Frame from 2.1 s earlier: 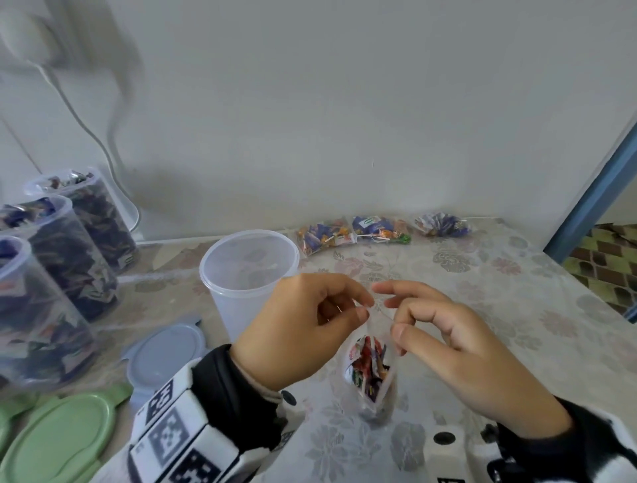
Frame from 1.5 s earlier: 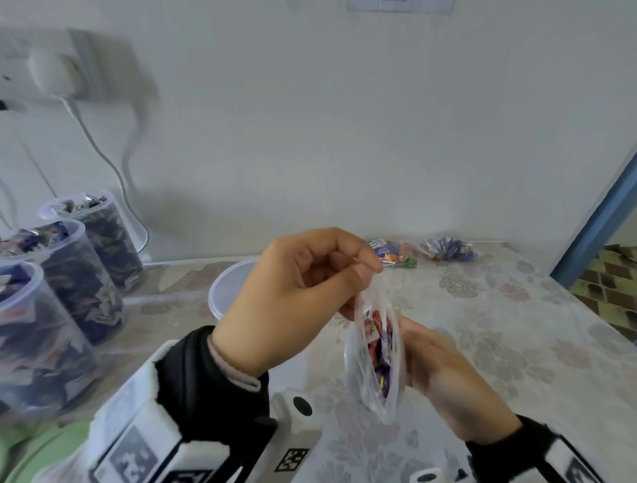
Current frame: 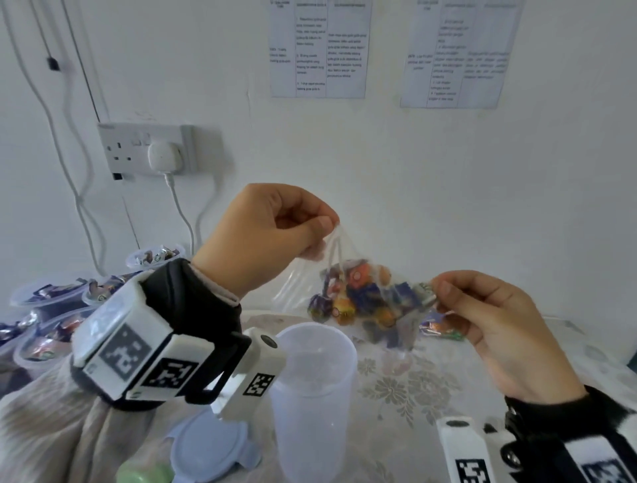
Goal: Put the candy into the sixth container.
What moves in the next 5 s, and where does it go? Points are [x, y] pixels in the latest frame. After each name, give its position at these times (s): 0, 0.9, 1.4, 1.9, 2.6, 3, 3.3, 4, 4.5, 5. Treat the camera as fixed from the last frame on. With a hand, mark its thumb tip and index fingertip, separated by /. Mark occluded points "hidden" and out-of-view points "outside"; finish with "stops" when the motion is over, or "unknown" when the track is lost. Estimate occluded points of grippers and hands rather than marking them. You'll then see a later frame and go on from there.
clear zip bag of candy: [360, 297] [389, 285] [390, 285] [386, 284] [375, 279] [360, 285] [365, 277] stops
left hand: [327, 222]/[337, 224] [303, 272]/[314, 269] [309, 275]/[309, 282] [309, 284]/[317, 287] [302, 272]/[309, 278] [286, 269]/[293, 274] [289, 269]/[293, 275] [295, 279]/[300, 285] [299, 284]/[302, 288] [301, 281]/[306, 288]
right hand: [458, 300]/[432, 282] [419, 210]/[419, 213] [414, 209]/[417, 207] [408, 207]/[413, 209] [400, 203]/[404, 207] [396, 210]/[400, 216] [399, 225]/[397, 212] [383, 198]/[385, 196] [383, 206]/[385, 202] [388, 196]/[389, 196]

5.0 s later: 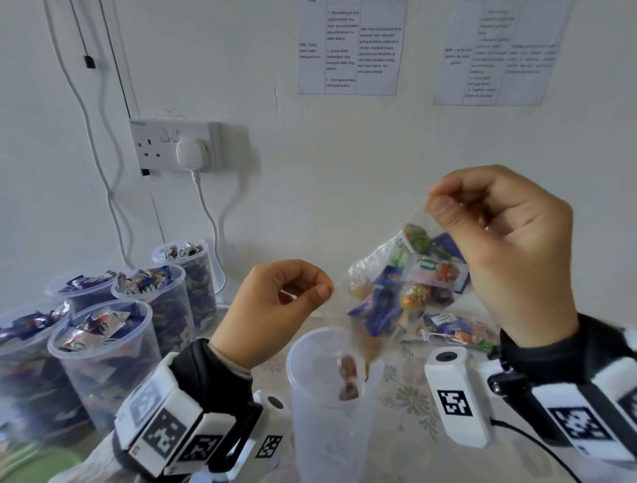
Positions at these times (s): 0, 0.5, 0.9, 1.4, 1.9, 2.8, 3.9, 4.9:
clear zip bag of candy: [402, 284] [400, 287] [400, 276] [391, 281] [392, 275] [381, 279] [384, 279] [379, 275]
left hand: [328, 285]/[333, 294] [323, 282]/[329, 290] [318, 279]/[322, 287] [315, 279]/[321, 284] [317, 283]/[324, 286] [332, 288]/[329, 288] [332, 285]/[333, 284] [332, 285]/[324, 274]
right hand: [427, 201]/[430, 201] [420, 207]/[423, 205] [424, 195]/[428, 192] [410, 203]/[409, 198] [415, 195]/[414, 193] [399, 202]/[398, 201] [402, 196]/[405, 193] [394, 175]/[388, 179]

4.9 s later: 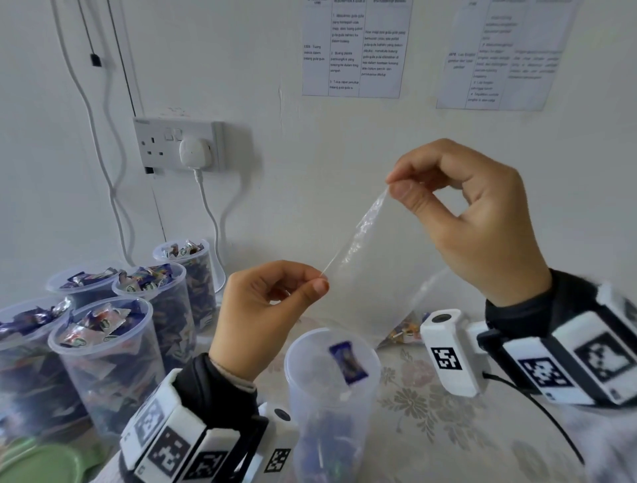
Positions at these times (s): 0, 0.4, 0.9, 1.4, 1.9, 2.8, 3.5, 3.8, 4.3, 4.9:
clear plastic container: [331, 407] [331, 407] [331, 407] [331, 407] [331, 407] [379, 362] [348, 385] [350, 391] stops
clear zip bag of candy: [380, 276] [359, 267] [339, 287] [286, 308] [269, 329] hidden hidden hidden hidden hidden
clear zip bag of candy: [401, 333] [401, 333] [401, 333] [401, 333] [401, 333] [401, 333] [401, 333] [385, 329] [380, 324] [445, 476]
left hand: [333, 285]/[325, 275] [299, 283]/[300, 283] [270, 280]/[274, 275] [245, 261]/[249, 263] [234, 311]/[230, 302] [296, 392]/[306, 395] [321, 351]/[324, 318] [322, 354]/[320, 318] [322, 349]/[319, 318] [355, 416]/[392, 436]
right hand: [396, 177]/[391, 182] [381, 208]/[385, 195] [386, 233]/[383, 239] [323, 313]/[314, 309] [361, 411]/[348, 383] [416, 362]/[413, 348] [372, 321]/[371, 309] [383, 347]/[376, 318] [366, 342]/[372, 310] outside/[432, 410]

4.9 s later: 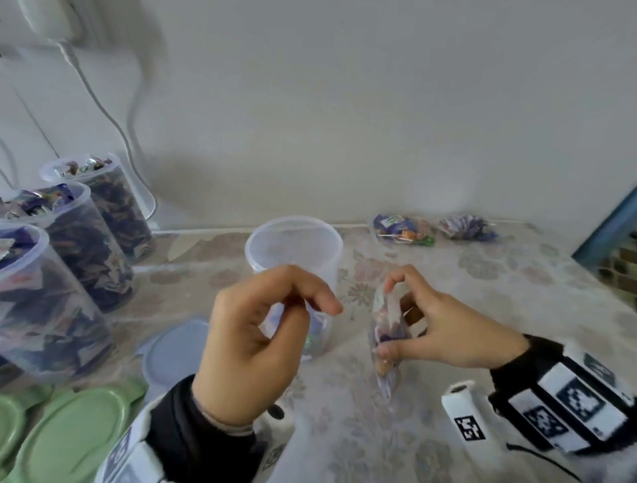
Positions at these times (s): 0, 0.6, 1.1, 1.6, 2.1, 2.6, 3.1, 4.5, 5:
clear zip bag of candy: [388, 339] [400, 390] [404, 388] [406, 391] [413, 382] [426, 298] hidden hidden hidden
left hand: [299, 305]/[337, 316] [393, 357]/[376, 373] [395, 380]/[384, 385] [386, 374]/[378, 384] [379, 332]/[372, 346] [341, 263]/[348, 286] [297, 205]/[313, 195] [274, 175]/[280, 170] [281, 192]/[287, 191]
right hand: [374, 355]/[381, 293] [410, 401]/[400, 386] [395, 355]/[387, 385] [403, 354]/[390, 382] [433, 309]/[410, 330] [454, 309]/[402, 290] [459, 216]/[451, 213] [355, 68]/[362, 53] [338, 91]/[342, 79]

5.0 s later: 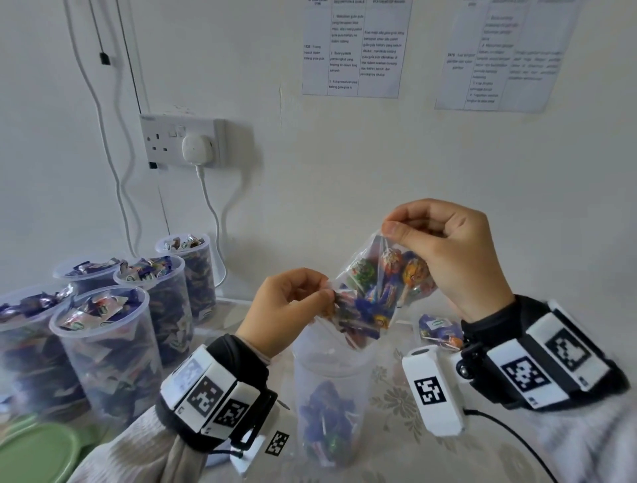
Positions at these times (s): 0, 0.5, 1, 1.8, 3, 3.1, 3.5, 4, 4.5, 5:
clear zip bag of candy: [378, 287] [379, 275] [377, 281] [383, 277] [379, 274] [373, 285] [365, 288] [367, 279] [364, 276] [358, 292]
left hand: [328, 292]/[333, 293] [323, 294]/[332, 282] [321, 299]/[332, 290] [328, 288]/[336, 286] [323, 279]/[326, 281] [324, 282]/[329, 283] [313, 282]/[317, 285] [319, 287]/[322, 283] [319, 290]/[322, 286] [316, 293]/[321, 289]
right hand: [382, 227]/[385, 221] [390, 217]/[395, 210] [383, 220]/[388, 214] [398, 211]/[405, 203] [390, 197]/[399, 190] [368, 218]/[372, 215] [390, 226]/[394, 225] [393, 229]/[394, 232] [371, 214]/[368, 216] [356, 233]/[355, 241]

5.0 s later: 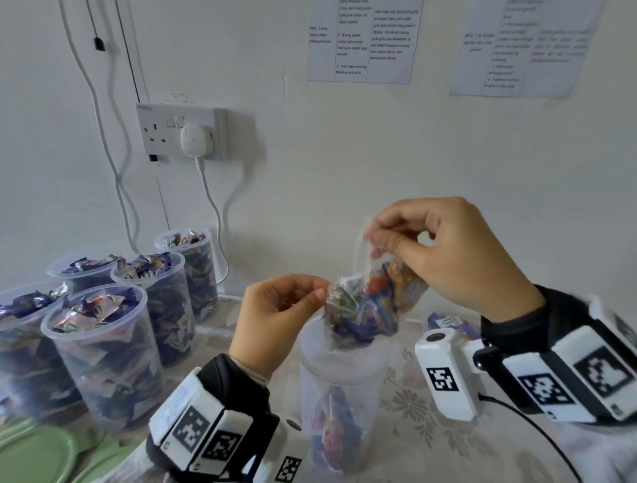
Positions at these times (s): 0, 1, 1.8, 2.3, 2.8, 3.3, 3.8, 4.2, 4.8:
clear zip bag of candy: [370, 294] [377, 282] [382, 269] [372, 290] [381, 271] [374, 260] [362, 266] [328, 226] [276, 312]
left hand: [324, 293]/[329, 290] [317, 293]/[322, 293] [323, 292]/[327, 291] [326, 289]/[330, 289] [323, 286]/[327, 288] [317, 281]/[321, 282] [300, 280]/[305, 279] [264, 251]/[268, 248] [248, 311]/[241, 298]
right hand: [369, 229]/[368, 237] [419, 243]/[425, 248] [405, 207]/[410, 199] [374, 234]/[376, 230] [394, 216]/[397, 210] [401, 206]/[405, 202] [404, 218]/[403, 213] [364, 234]/[365, 232] [382, 387]/[366, 366]

